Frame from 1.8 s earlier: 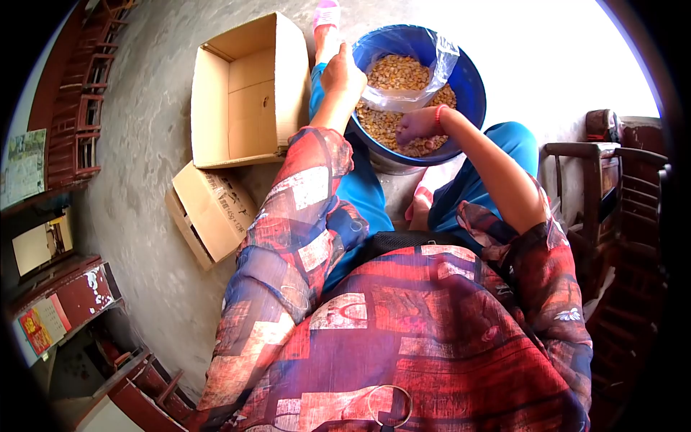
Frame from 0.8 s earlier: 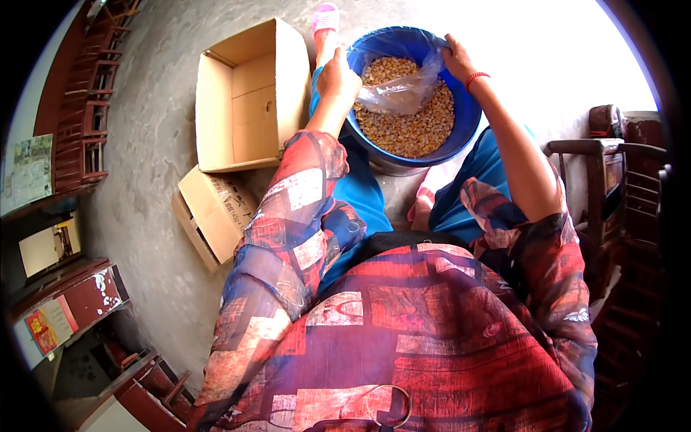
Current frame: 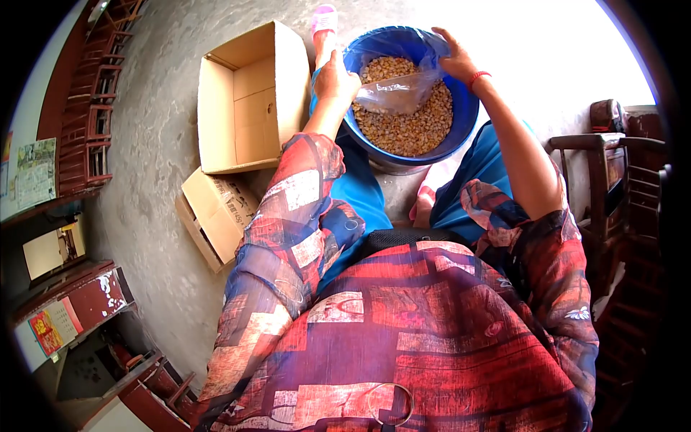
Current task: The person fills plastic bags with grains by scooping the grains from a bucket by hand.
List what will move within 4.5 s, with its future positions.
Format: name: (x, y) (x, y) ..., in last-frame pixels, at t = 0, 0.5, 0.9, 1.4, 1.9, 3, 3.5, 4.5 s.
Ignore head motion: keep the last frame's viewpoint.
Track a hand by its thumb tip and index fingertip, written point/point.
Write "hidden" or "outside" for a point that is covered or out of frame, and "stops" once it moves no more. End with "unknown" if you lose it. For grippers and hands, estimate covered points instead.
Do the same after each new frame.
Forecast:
right hand: (441, 57)/(430, 29) (438, 54)/(433, 33) (440, 51)/(434, 34) (442, 52)/(435, 34) (437, 50)/(435, 32) (421, 150)/(423, 147) (394, 122)/(397, 127) (422, 135)/(426, 132)

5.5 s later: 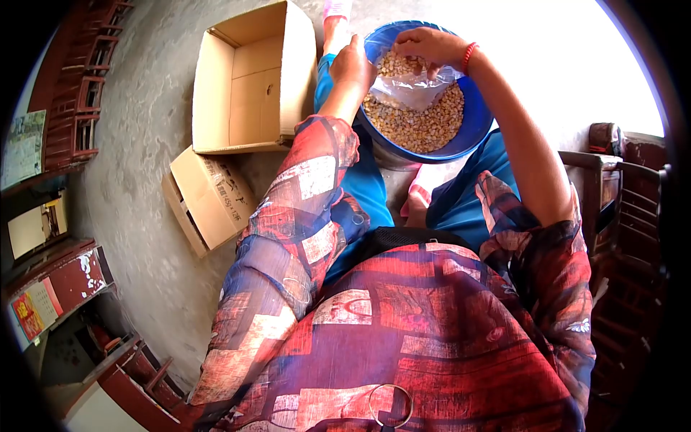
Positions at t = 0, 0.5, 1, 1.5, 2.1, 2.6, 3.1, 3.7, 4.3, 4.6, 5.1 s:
clear plastic bag: (410, 78) (414, 71) (419, 74) (431, 67) (417, 74) (413, 72) (416, 71) (413, 72) (420, 72) (422, 79) (433, 87)
left hand: (364, 61)/(359, 48) (363, 62)/(359, 46) (368, 61)/(362, 31) (436, 102)/(441, 99) (361, 51)/(355, 17) (362, 61)/(354, 48) (360, 40)/(355, 42) (363, 50)/(354, 43) (367, 41)/(359, 35) (368, 40)/(363, 35) (402, 72)/(403, 72)
right hand: (398, 53)/(394, 57) (482, 55)/(482, 43) (478, 79)/(476, 70) (472, 76)/(472, 66) (473, 78)/(473, 67) (474, 78)/(472, 68) (477, 79)/(478, 68) (447, 34)/(452, 37) (466, 34)/(459, 33) (470, 37)/(464, 37) unknown

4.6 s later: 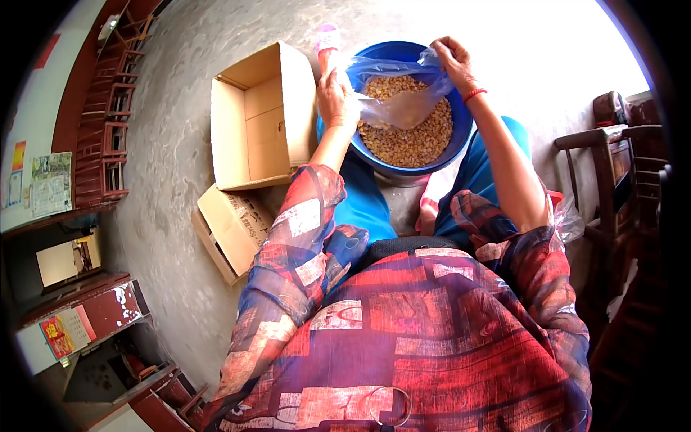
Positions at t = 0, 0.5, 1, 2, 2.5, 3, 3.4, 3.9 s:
clear plastic bag: (399, 96) (404, 102) (408, 121) (406, 108) (406, 135) (416, 142) stops
left hand: (342, 72)/(339, 68) (373, 95)/(375, 95) (350, 120)/(364, 135) (374, 86)/(375, 63) (408, 136)/(415, 127) outside (435, 240)/(451, 250) (385, 217)/(389, 233)

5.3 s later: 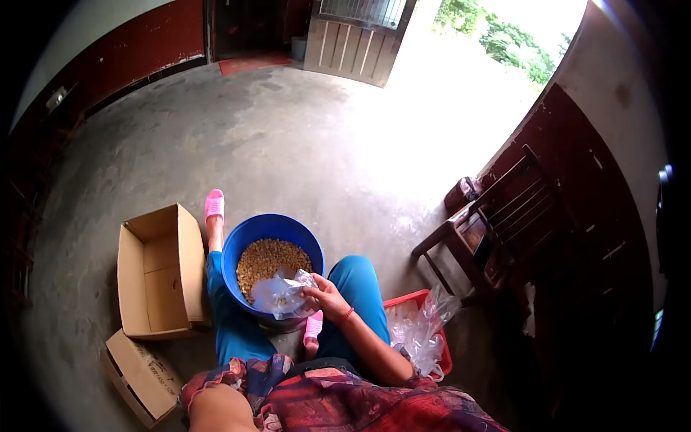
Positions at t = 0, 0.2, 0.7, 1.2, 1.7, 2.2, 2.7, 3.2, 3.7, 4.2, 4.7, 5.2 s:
clear plastic bag: (282, 295) (284, 295) (282, 295) (280, 297) (286, 295) (284, 292) (271, 289) (267, 295) (269, 269) (265, 252) (268, 259) (271, 261)
left hand: (273, 340)/(280, 343) (276, 338)/(283, 340) (273, 351)/(280, 349) (265, 343)/(273, 338) (251, 422)/(288, 419) (247, 306)/(241, 274) (241, 280)/(247, 274) (238, 294)/(238, 290) (226, 248)/(231, 255) (222, 216)/(222, 218) (225, 236)/(228, 233) (244, 248)/(235, 236)
right hand: (303, 292)/(300, 284) (304, 288)/(300, 280) (304, 289)/(300, 282) (302, 288)/(298, 281) (303, 289)/(299, 281) (298, 287)/(293, 276) (288, 275)/(278, 260) (309, 285)/(301, 269) (303, 231)/(304, 244) (286, 198)/(289, 207) (291, 216)/(289, 216) (305, 222)/(299, 219)

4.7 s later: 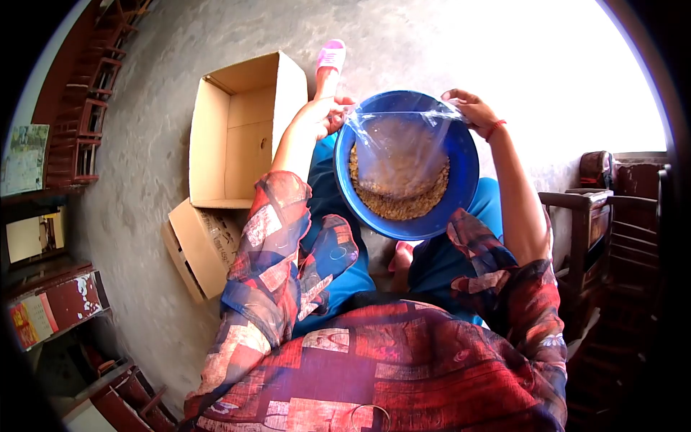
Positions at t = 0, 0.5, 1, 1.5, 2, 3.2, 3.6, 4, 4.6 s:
clear plastic bag: (399, 149) (403, 153) (402, 160) (400, 158) (398, 166) (409, 161) stops
left hand: (345, 103)/(350, 99) (371, 126)/(360, 106) (371, 136)/(350, 101) (372, 140)/(350, 104) (365, 135)/(350, 105) (417, 109)/(415, 89) (423, 117)/(411, 89) (418, 126)/(405, 87) (401, 105)/(396, 88)
right hand: (447, 103)/(442, 102) (465, 121)/(456, 112) (434, 128)/(430, 124) (450, 147)/(456, 149) (403, 138)/(410, 138) (448, 115)/(445, 96) (459, 99)/(456, 100) (456, 123)/(453, 120) (434, 123)/(426, 111)

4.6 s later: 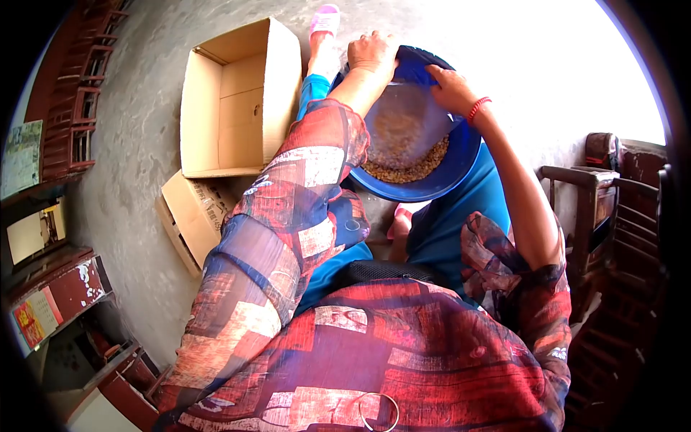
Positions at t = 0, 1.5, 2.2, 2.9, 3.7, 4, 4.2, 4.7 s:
clear plastic bag: (408, 122) (409, 108) (399, 109) (388, 101) (417, 126) (401, 102) (397, 101) (390, 118)
left hand: (396, 62)/(391, 45) (393, 124)/(400, 121) (381, 147)/(378, 132) (377, 131)/(375, 129) (412, 115)/(410, 109) (382, 135)/(382, 134) (385, 129)/(380, 130) (361, 98)/(363, 96)
right hand: (432, 80)/(424, 69) (409, 177)/(409, 172) (393, 182)/(394, 180) (390, 153)/(385, 152) (388, 143)/(378, 131) (389, 168)/(384, 160) (379, 163)/(380, 160) (434, 98)/(417, 59)

